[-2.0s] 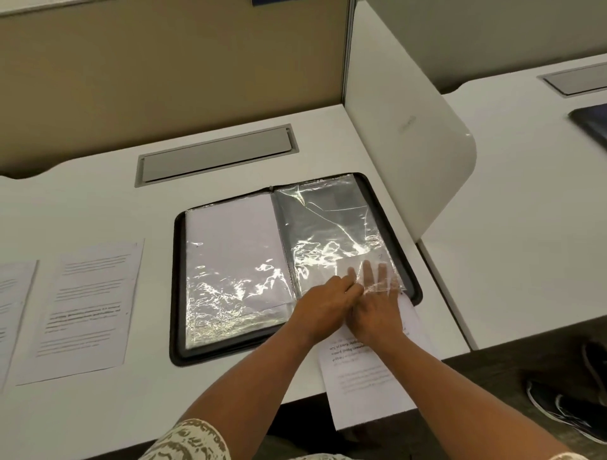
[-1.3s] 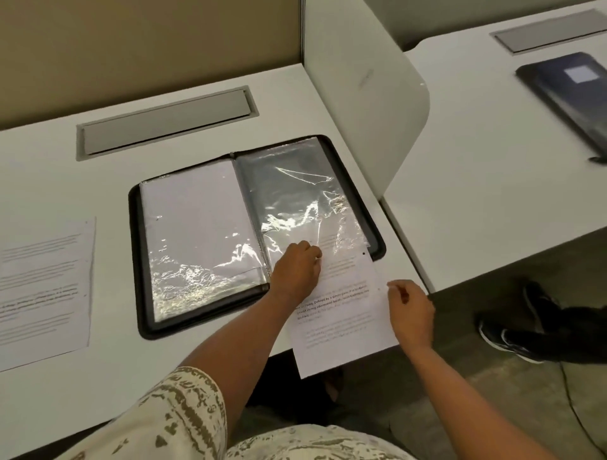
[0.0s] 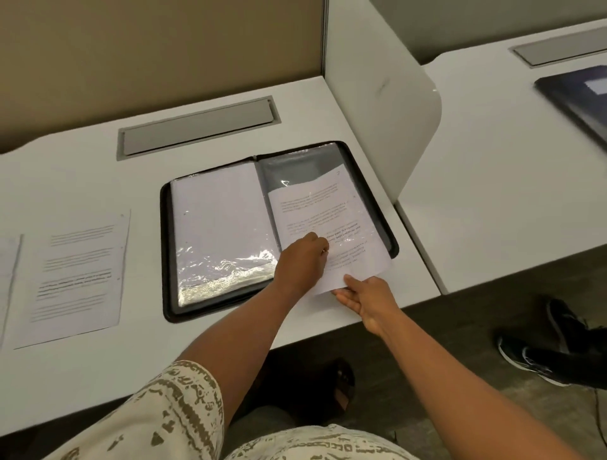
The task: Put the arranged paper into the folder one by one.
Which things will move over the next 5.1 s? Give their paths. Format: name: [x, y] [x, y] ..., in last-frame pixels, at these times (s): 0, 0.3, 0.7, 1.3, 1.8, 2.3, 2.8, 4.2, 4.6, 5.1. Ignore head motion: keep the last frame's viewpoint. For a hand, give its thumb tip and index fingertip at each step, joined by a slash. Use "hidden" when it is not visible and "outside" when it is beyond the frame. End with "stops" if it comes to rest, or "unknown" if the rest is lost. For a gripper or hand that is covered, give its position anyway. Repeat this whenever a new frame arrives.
printed paper sheet: [327, 228] [320, 216] [315, 197] [307, 191] [313, 195] [270, 178] [210, 221] [238, 224] stops
clear plastic sleeve: [318, 209] [318, 206] [319, 204] [317, 202] [319, 205] [274, 188] [219, 227] [239, 231] stops
left hand: [325, 248]/[325, 248] [321, 251]/[319, 249] [317, 246]/[316, 244] [306, 249]/[306, 247] [315, 273]/[315, 254] [242, 246]/[249, 247] [176, 256]/[187, 273] [144, 262]/[147, 264] [44, 281]/[49, 279] outside
right hand: [342, 276]/[344, 270] [334, 269]/[332, 267] [329, 253]/[325, 249] [359, 250]/[349, 258] [365, 235]/[361, 236] [266, 220]/[268, 225] [203, 271]/[197, 269] [161, 261]/[159, 250] [58, 281]/[59, 272] outside

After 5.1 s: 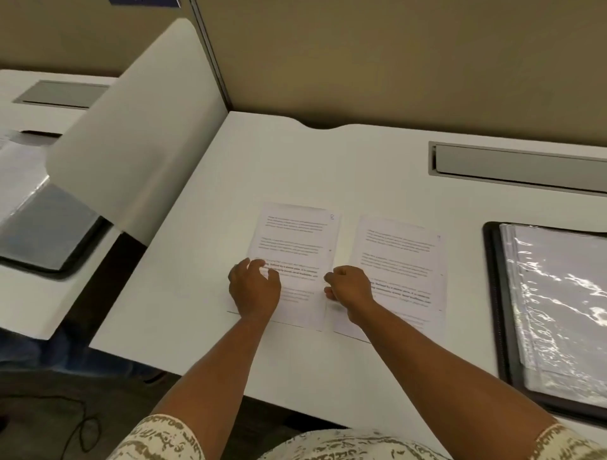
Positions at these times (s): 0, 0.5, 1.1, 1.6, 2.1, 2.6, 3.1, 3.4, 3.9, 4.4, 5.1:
printed paper sheet: [289, 263] [296, 265] [409, 277] [560, 351] outside outside outside outside outside outside outside
left hand: [273, 271]/[266, 265] [271, 281]/[262, 272] [367, 252]/[351, 245] [523, 297]/[506, 293] outside outside outside outside outside outside outside
right hand: [327, 280]/[332, 280] [323, 275]/[330, 284] [457, 303]/[452, 309] outside outside outside outside outside outside outside outside

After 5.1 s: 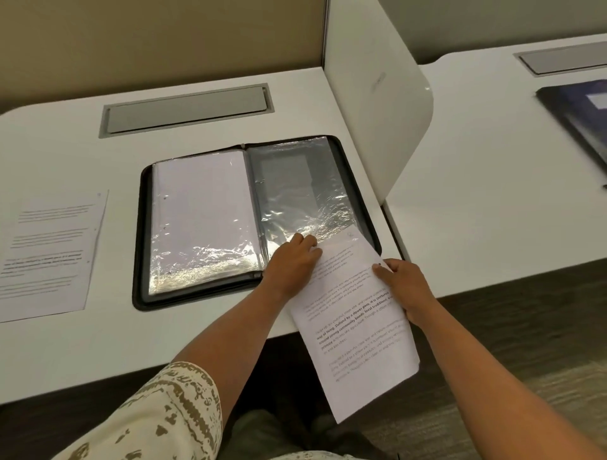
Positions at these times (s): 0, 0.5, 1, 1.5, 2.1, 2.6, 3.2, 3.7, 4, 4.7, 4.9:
printed paper sheet: [351, 318] [342, 303] [347, 305] [344, 297] [344, 308] [352, 314] [327, 305] [323, 294] stops
left hand: [309, 260]/[311, 256] [297, 260]/[309, 251] [281, 255]/[290, 249] [296, 270]/[285, 294] [294, 292]/[296, 272] [299, 265]/[292, 248] [284, 266]/[286, 257] [291, 259]/[289, 257] [297, 256]/[296, 256] [298, 254]/[297, 256] [298, 252]/[299, 253]
right hand: [372, 265]/[369, 275] [364, 264]/[361, 267] [373, 271]/[369, 276] [371, 273]/[367, 276] [363, 261]/[365, 244] [308, 285]/[307, 262] [293, 265]/[307, 248] [304, 262]/[304, 255] [351, 268]/[348, 263] [390, 331]/[378, 337] [366, 354]/[355, 356]

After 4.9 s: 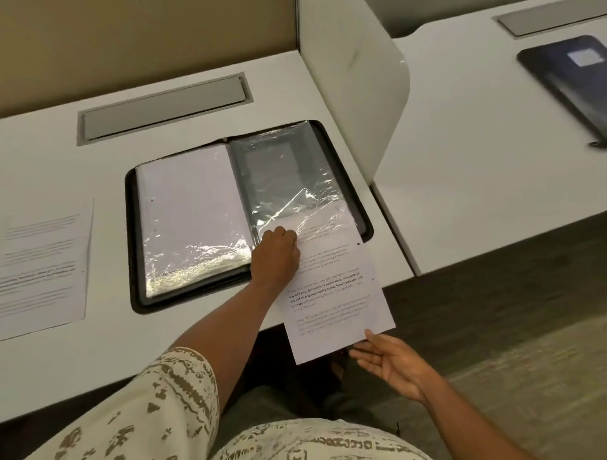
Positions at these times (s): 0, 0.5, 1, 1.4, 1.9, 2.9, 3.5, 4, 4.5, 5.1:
printed paper sheet: [322, 280] [320, 260] [302, 213] [298, 209] [287, 180] [287, 177] [205, 163] [179, 208] stops
clear plastic sleeve: [289, 185] [290, 185] [289, 185] [289, 183] [286, 178] [290, 181] [197, 172] [160, 218] [166, 213] [153, 210]
left hand: [291, 240]/[291, 241] [296, 239]/[297, 237] [295, 238]/[294, 235] [301, 224]/[302, 221] [302, 224]/[300, 226] [296, 229]/[293, 229] [177, 219]/[196, 231] [142, 259]/[149, 258] [132, 271]/[139, 267] [19, 275]/[19, 275]
right hand: [366, 332]/[356, 336] [347, 316]/[340, 310] [323, 264]/[323, 260] [318, 257]/[316, 254] [307, 232]/[301, 237] [334, 208]/[331, 210] [204, 228]/[209, 233] [148, 264]/[148, 266] [175, 260]/[180, 267] [82, 272]/[89, 271]

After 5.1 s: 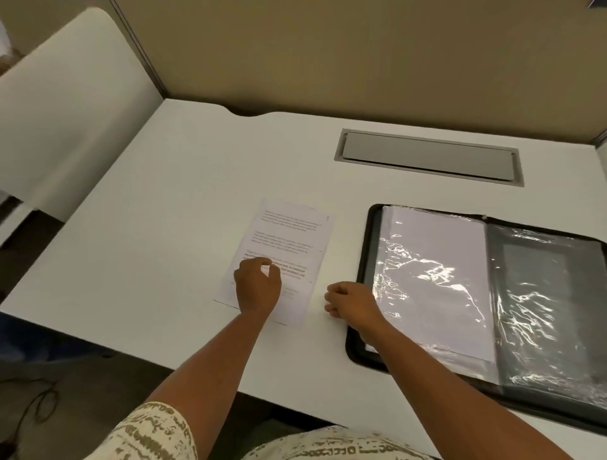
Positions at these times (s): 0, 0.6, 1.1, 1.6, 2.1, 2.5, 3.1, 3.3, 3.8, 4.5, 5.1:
printed paper sheet: [277, 261] [276, 265] [320, 278] [415, 360] [496, 417] [529, 440] outside outside outside outside outside
left hand: [274, 265]/[271, 262] [247, 257]/[239, 248] [282, 248]/[283, 248] [365, 325]/[367, 324] [437, 362]/[441, 366] [478, 373]/[472, 360] [523, 386]/[521, 387] [559, 389]/[558, 380] [573, 387]/[554, 385] [576, 390]/[561, 384] [571, 387]/[559, 386]
right hand: [327, 295]/[327, 293] [308, 277]/[307, 281] [365, 303]/[363, 305] [478, 406]/[470, 406] [579, 439]/[565, 430] [601, 452]/[585, 440] outside outside outside outside outside

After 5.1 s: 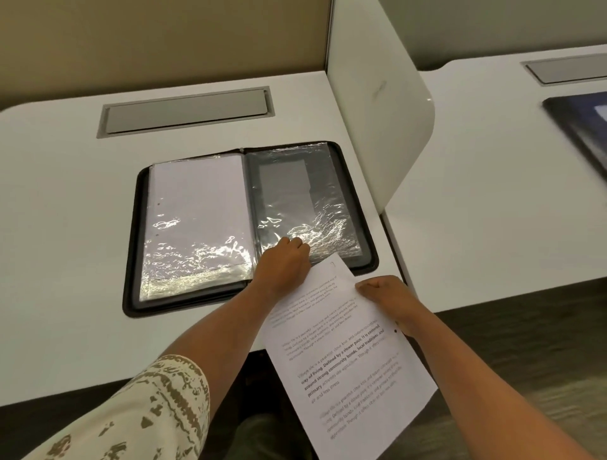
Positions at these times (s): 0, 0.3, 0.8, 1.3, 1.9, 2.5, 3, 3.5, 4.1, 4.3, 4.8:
printed paper sheet: [343, 356] [344, 342] [340, 352] [347, 339] [341, 331] [330, 313] [326, 302] [310, 289] [308, 286] stops
left hand: [303, 253]/[299, 257] [297, 259]/[295, 263] [298, 251]/[296, 255] [295, 264]/[311, 247] [293, 262]/[299, 253] [290, 259]/[291, 249] [292, 259]/[285, 262] [294, 256]/[290, 256] [303, 259]/[302, 254] [305, 265]/[302, 263] [311, 264]/[307, 258]
right hand: [357, 286]/[352, 297] [367, 281]/[363, 293] [355, 285]/[359, 300] [371, 269]/[368, 286] [308, 291]/[305, 279] [305, 270]/[322, 251] [284, 273]/[289, 238] [283, 263]/[293, 234] [313, 271]/[312, 259] [349, 280]/[344, 275] [366, 340]/[356, 357]

